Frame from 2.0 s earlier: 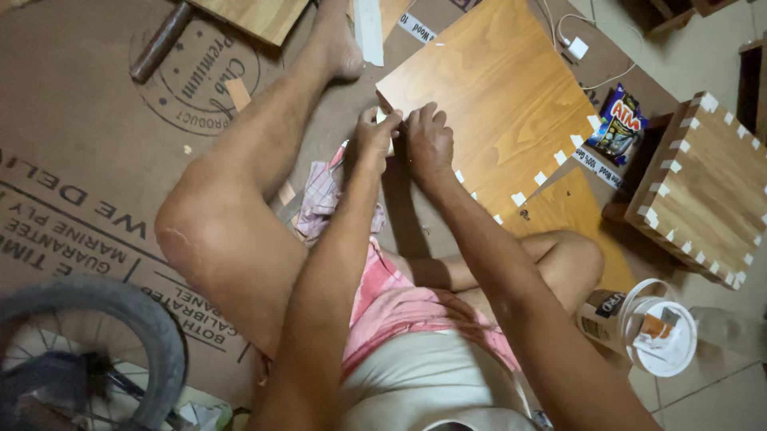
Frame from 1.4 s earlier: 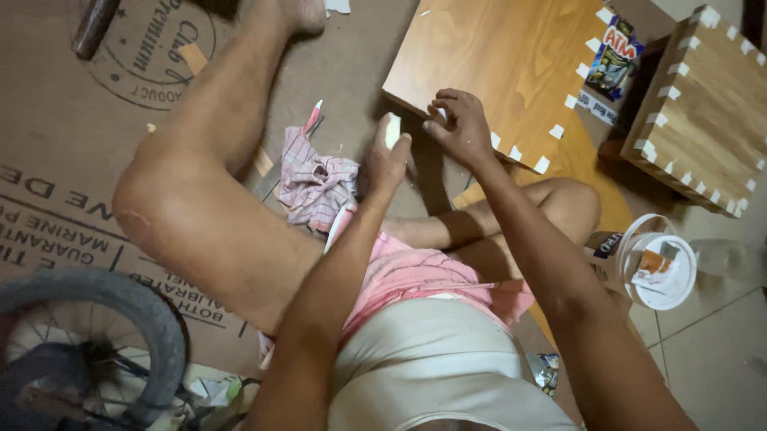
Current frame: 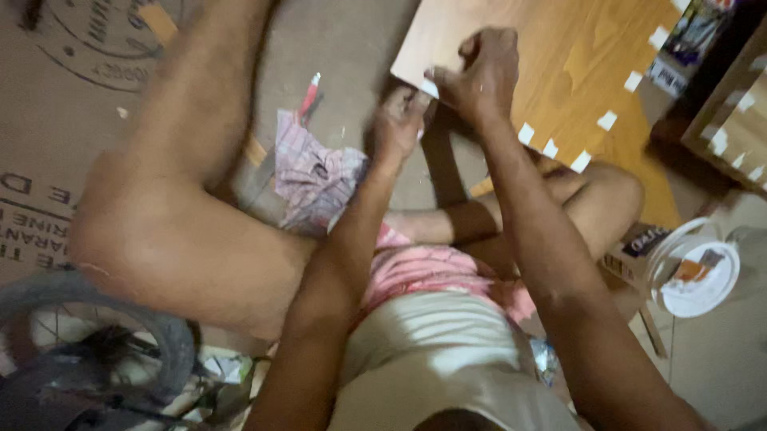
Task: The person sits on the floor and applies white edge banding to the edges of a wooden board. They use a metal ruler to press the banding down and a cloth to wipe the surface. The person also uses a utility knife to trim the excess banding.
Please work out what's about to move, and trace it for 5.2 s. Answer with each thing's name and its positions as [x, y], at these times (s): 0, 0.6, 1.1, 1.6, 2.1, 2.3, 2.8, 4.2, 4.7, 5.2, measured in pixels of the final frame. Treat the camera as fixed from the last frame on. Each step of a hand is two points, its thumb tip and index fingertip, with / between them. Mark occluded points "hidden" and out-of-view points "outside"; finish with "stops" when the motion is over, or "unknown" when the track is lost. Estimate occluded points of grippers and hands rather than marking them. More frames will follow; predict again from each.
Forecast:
roll of masking tape: [416, 122] [417, 112] [416, 118] [409, 111] [399, 94] [397, 97] [403, 113] [414, 114] [410, 115] [409, 103]
left hand: [426, 96]/[424, 104] [419, 89]/[426, 95] [405, 97]/[414, 94] [415, 108]/[412, 73] [406, 86]/[400, 80] [407, 87]/[408, 88] [406, 86]/[406, 100] [414, 85]/[417, 96] [413, 83]/[414, 94] [404, 86]/[413, 81]
right hand: [430, 74]/[469, 55] [427, 90]/[435, 68] [425, 78]/[431, 71] [417, 97]/[423, 90] [423, 64]/[433, 56] [418, 64]/[432, 57] [417, 68]/[441, 44] [334, 172]/[322, 168] [304, 145]/[314, 121] [410, 82]/[417, 70]

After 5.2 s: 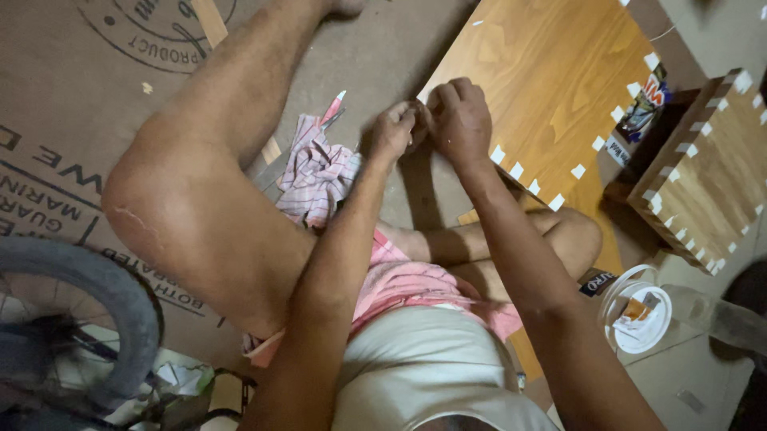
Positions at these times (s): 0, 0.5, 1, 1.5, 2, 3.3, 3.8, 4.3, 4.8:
orange-brown laminated wooden board with tape tabs: [539, 84] [539, 84] [553, 82] [567, 92] [535, 125] [561, 130] [556, 138] [565, 130] [566, 129]
roll of masking tape: [413, 129] [405, 138] [390, 108] [420, 83] [385, 136] [333, 142] [361, 55] [461, 71] [440, 129]
pink checked cloth: [316, 176] [316, 176] [316, 176] [316, 176] [316, 176] [330, 151] [376, 111] [449, 75] [426, 91]
left hand: [411, 114]/[419, 110] [402, 107]/[414, 107] [397, 105]/[386, 91] [444, 97]/[421, 60] [408, 149]/[379, 114] [337, 162]/[336, 133] [375, 84]/[372, 45] [444, 78]/[480, 52] [425, 132]/[451, 109]
right hand: [425, 109]/[434, 99] [423, 104]/[427, 93] [435, 120]/[437, 98] [487, 162]/[516, 139] [480, 173]/[500, 154] [483, 150]/[495, 140] [481, 153]/[492, 143] [483, 160]/[495, 147] [481, 163]/[492, 152]

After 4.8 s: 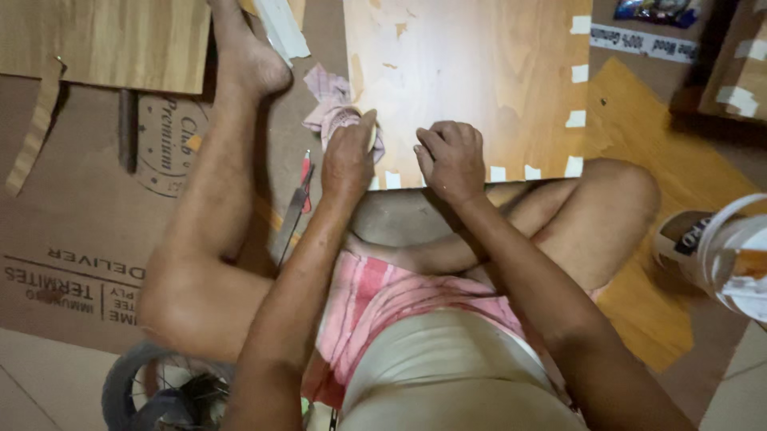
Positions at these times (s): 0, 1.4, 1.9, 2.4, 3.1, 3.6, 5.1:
orange-brown laminated wooden board with tape tabs: [470, 72] [439, 44] [420, 55] [398, 60] [416, 43] [403, 50] [388, 79]
roll of masking tape: [370, 135] [301, 86] [301, 121] [278, 130] [299, 117] [310, 120] [371, 195]
pink checked cloth: [337, 113] [288, 139] stops
left hand: [360, 145]/[368, 113] [328, 102]/[302, 71] [331, 132]/[309, 110] [305, 140]/[290, 118] [325, 126]/[308, 109] [330, 132]/[304, 111] [288, 178]/[288, 174]
right hand: [415, 149]/[417, 135] [439, 177]/[451, 161] [511, 147]/[524, 131] [735, 32]/outside [712, 18]/[759, 15] [489, 155]/[522, 131] [372, 178]/[358, 152]

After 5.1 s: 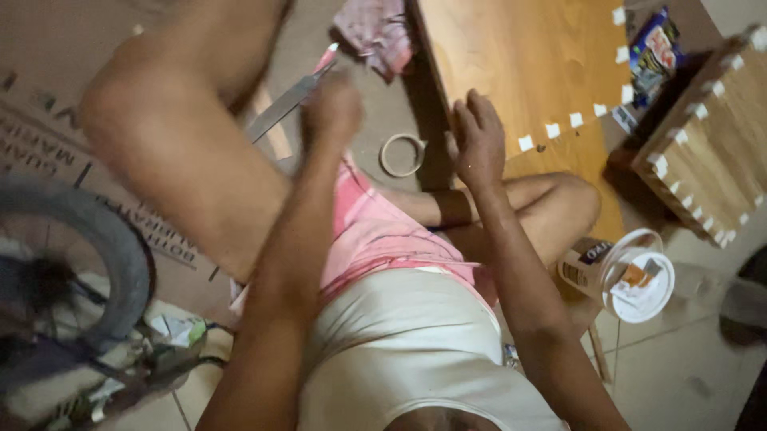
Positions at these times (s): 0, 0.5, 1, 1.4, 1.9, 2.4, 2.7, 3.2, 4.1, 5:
orange-brown laminated wooden board with tape tabs: [527, 54] [535, 49] [546, 26] [515, 16] [519, 30] [513, 40] [516, 44] [519, 54] [516, 68] [533, 57]
pink checked cloth: [378, 32] [378, 32] [378, 32] [378, 32] [378, 32] [378, 32] [378, 32] [378, 32] [440, 29] [492, 34]
left hand: [345, 96]/[344, 92] outside [409, 15]/[395, 6] [435, 131]/[422, 123] [427, 128]/[417, 121] [429, 130]/[418, 122] [431, 130]/[420, 122] [394, 110]/[391, 99] [431, 56]/[434, 15] [503, 86]/[511, 86]
right hand: [451, 136]/[461, 104] [530, 149]/[548, 136] [561, 115]/[577, 96] [572, 45]/[604, 19] [477, 81]/[522, 38] unknown

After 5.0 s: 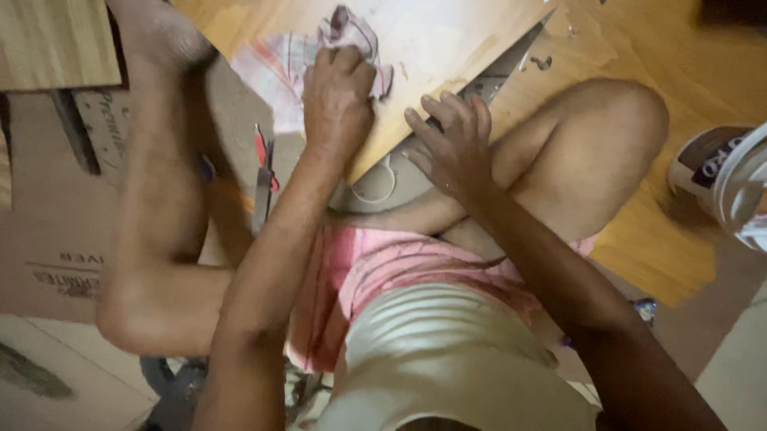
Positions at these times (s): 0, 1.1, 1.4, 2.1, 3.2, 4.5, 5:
orange-brown laminated wooden board with tape tabs: [378, 42] [377, 29] [375, 24] [374, 22] outside stops
pink checked cloth: [318, 62] [336, 79] [338, 95] [341, 115] [414, 51] [386, 78] [387, 83]
left hand: [364, 107]/[373, 99] [360, 125]/[373, 111] [358, 127]/[374, 110] [357, 131]/[374, 116] [443, 93]/[451, 87] [422, 116]/[429, 109] [419, 118]/[430, 110]
right hand: [410, 161]/[411, 119] [407, 162]/[410, 121] [406, 160]/[410, 120] [409, 161]/[411, 121] [421, 162]/[422, 132] [421, 159]/[418, 147] [415, 159]/[416, 149]

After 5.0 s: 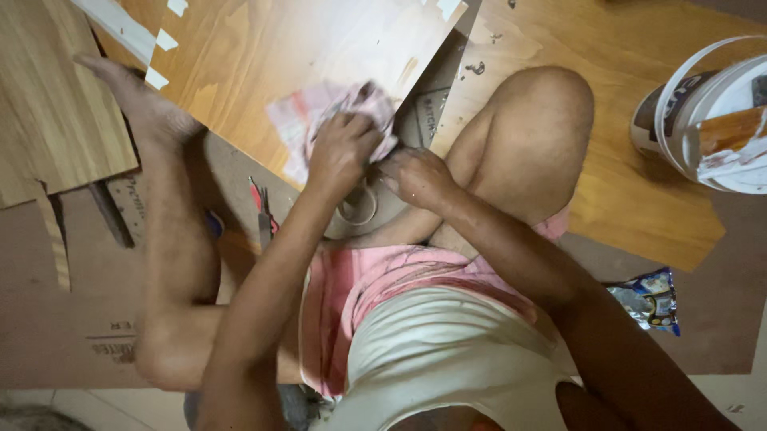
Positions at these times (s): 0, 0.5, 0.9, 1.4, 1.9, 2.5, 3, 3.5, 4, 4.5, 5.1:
pink checked cloth: [338, 120] [346, 104] [277, 100] [317, 131] [319, 108] [336, 134] [303, 108] [284, 225] [307, 250] [314, 236] [314, 236]
left hand: [372, 143]/[381, 135] [375, 130]/[380, 124] [305, 119]/[311, 105] [342, 129]/[351, 119] [351, 123]/[362, 114] [362, 135]/[363, 125] [330, 145]/[335, 131] [271, 222]/[255, 209] [286, 236]/[280, 234] [269, 208]/[264, 206] [277, 204]/[263, 208]
right hand: [387, 180]/[386, 170] [387, 181]/[388, 176] [387, 176]/[382, 162] [388, 176]/[388, 168] [391, 175]/[389, 164] [395, 170]/[398, 162] [390, 168]/[390, 152] [383, 161]/[377, 148] [384, 167]/[375, 156] stops

